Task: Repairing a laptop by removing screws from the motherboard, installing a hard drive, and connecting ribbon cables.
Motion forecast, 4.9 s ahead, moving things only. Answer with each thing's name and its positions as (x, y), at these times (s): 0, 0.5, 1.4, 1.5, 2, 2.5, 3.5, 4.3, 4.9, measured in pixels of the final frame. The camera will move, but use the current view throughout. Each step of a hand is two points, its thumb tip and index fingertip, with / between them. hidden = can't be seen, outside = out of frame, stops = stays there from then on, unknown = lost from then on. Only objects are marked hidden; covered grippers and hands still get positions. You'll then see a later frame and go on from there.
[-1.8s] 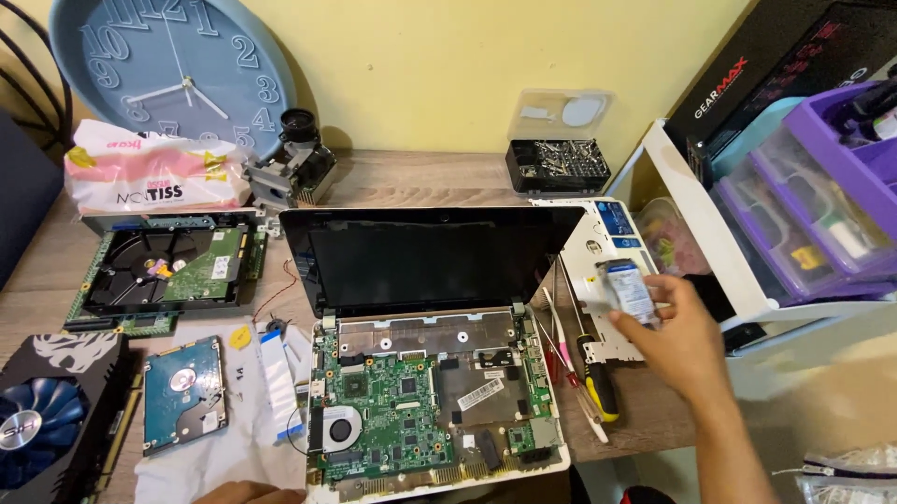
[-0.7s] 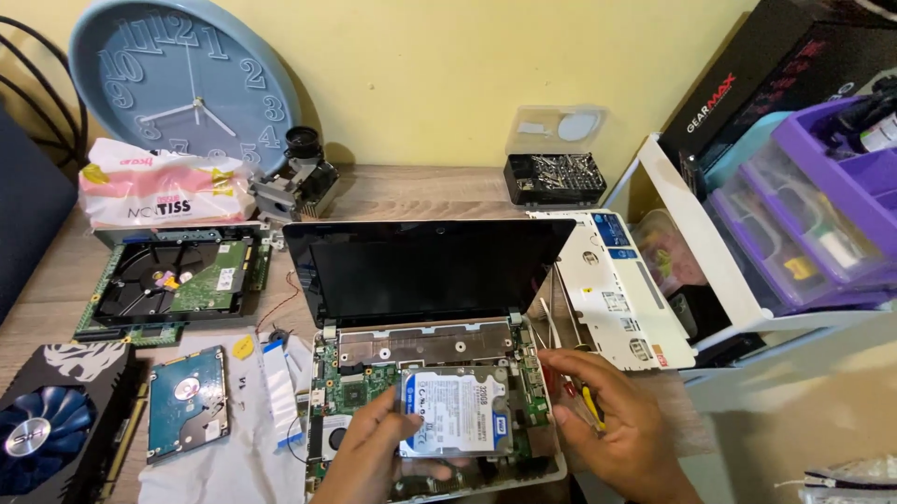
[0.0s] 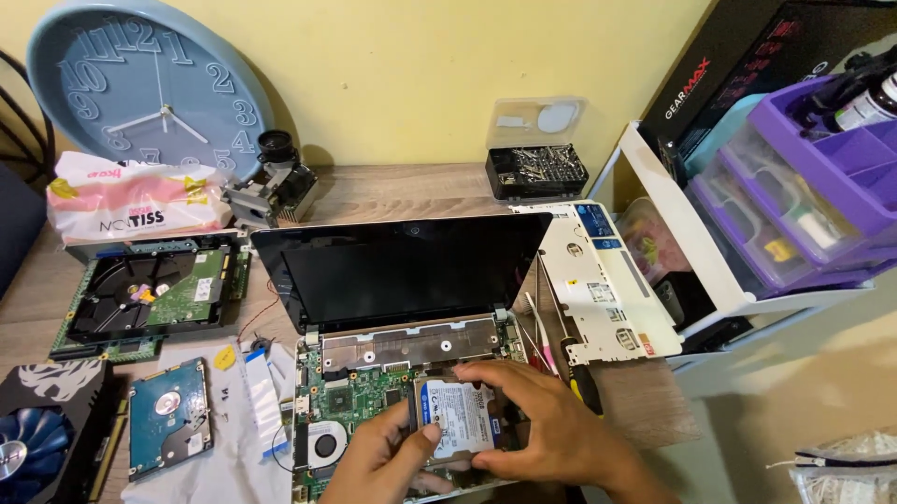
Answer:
silver hard drive with white and blue label: (457, 417) (469, 394) (469, 397) (470, 396) (475, 395) (474, 395) (469, 398) stops
left hand: (440, 423)/(458, 400) (399, 431)/(389, 386) (434, 481)/(409, 402) (432, 474)/(409, 410) (425, 475)/(424, 432) (422, 472)/(418, 436) (422, 472)/(415, 436) (424, 477)/(419, 427) (419, 473)/(413, 400)
right hand: (478, 463)/(460, 371) (488, 434)/(468, 363) (487, 435)/(467, 377) (488, 434)/(468, 376) (496, 433)/(474, 376) (496, 434)/(473, 378) (489, 433)/(475, 395) (485, 436)/(466, 395) (487, 429)/(474, 404)

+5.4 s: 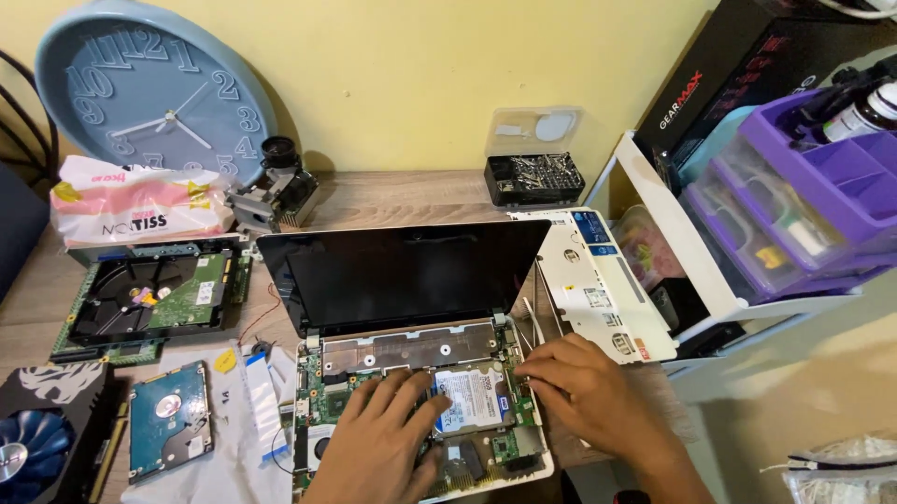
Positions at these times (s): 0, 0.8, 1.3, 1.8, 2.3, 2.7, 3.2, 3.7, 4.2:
left hand: (440, 448)/(445, 403) (351, 471)/(362, 427) (363, 474)/(369, 432) (351, 470)/(364, 427) (207, 460)/(217, 462) (151, 417)/(158, 409) (223, 459)/(194, 369) (222, 434)/(201, 372) (206, 412)/(211, 382)
right hand: (529, 386)/(512, 370) (494, 443)/(482, 406) (481, 470)/(466, 444) (501, 447)/(496, 423) (559, 393)/(560, 375) (559, 384)/(557, 372) (558, 387)/(558, 369) (559, 390)/(558, 369) (615, 359)/(615, 338)

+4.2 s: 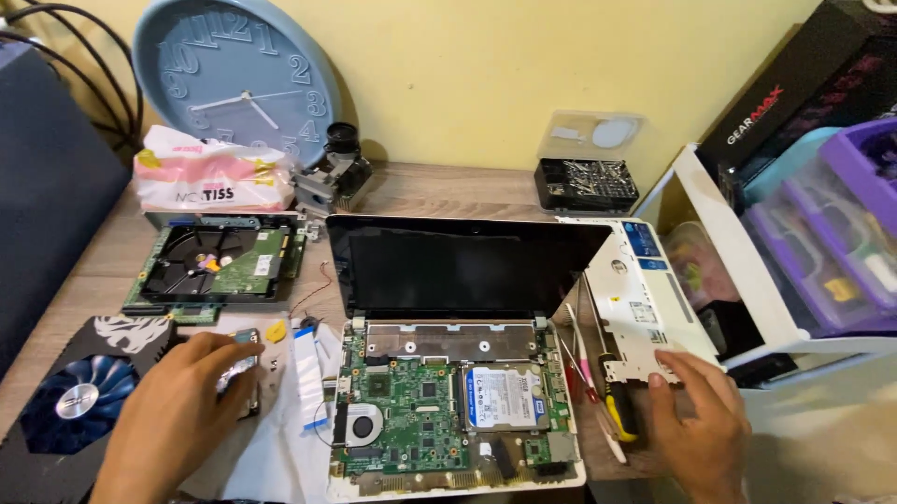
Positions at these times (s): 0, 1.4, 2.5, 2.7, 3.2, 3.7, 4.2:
wide white ribbon cable with blue ends: (308, 379) (292, 362) (474, 395) (484, 396) (488, 389) (483, 401) (523, 388)
left hand: (252, 376)/(258, 349) (233, 380)/(232, 392) (423, 393)/(429, 369) (430, 405)/(443, 396) (439, 417)/(445, 408) (435, 405)/(436, 389) (524, 411)/(530, 386)
right hand: (657, 377)/(659, 355) (646, 375)/(650, 349) (529, 409)/(525, 382) (535, 406)/(532, 389) (538, 407)/(533, 390) (545, 396)/(533, 384) (542, 396)/(523, 376)

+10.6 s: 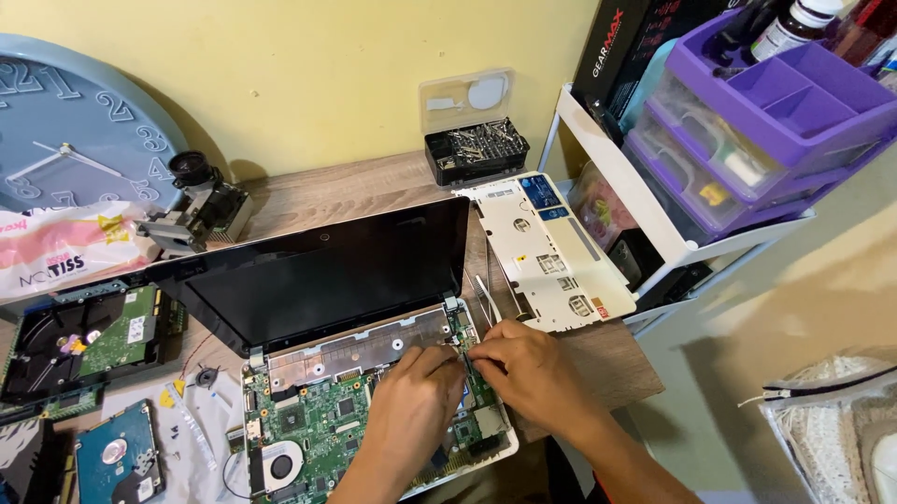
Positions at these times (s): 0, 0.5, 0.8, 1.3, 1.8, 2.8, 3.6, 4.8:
wide white ribbon cable with blue ends: (461, 358) (462, 360) (462, 360) (462, 360) (464, 360) (465, 369) (437, 372) (377, 378)
left hand: (459, 371)/(459, 375) (454, 372)/(453, 388) (460, 372)/(459, 375) (455, 375)/(459, 370) (446, 376)/(450, 395) (454, 375)/(458, 373) (401, 381)/(417, 367) (350, 412)/(361, 382)
right hand: (478, 362)/(468, 352) (477, 362)/(468, 355) (477, 363)/(468, 354) (478, 363)/(469, 357) (479, 363)/(468, 354) (499, 378)/(474, 360) (483, 372)/(470, 354) (392, 394)/(376, 385)

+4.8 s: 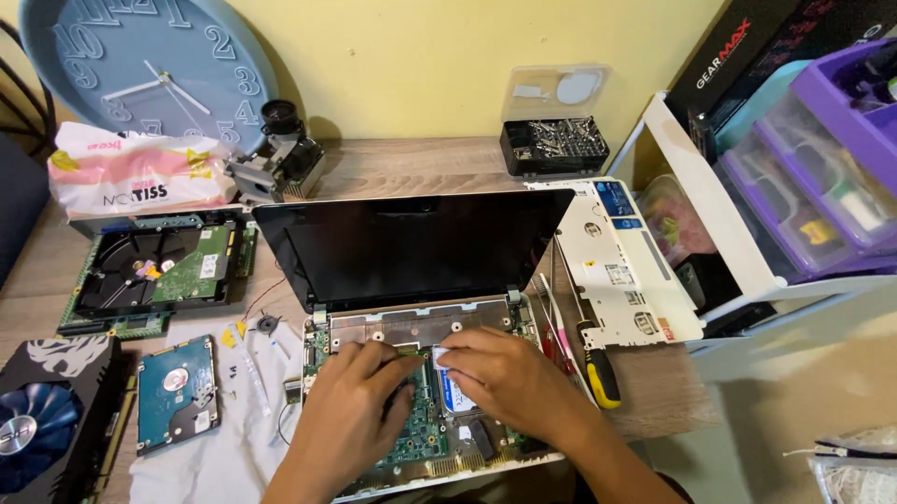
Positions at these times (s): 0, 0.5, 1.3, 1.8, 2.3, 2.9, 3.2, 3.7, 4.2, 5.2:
right hand: (454, 378)/(440, 365) (461, 381)/(452, 367) (446, 385)/(434, 370) (445, 385)/(432, 369) (444, 386)/(433, 369) (445, 382)/(437, 375) (456, 378)/(440, 379) (463, 376)/(437, 380) (466, 391)/(440, 382) (469, 389)/(441, 384)

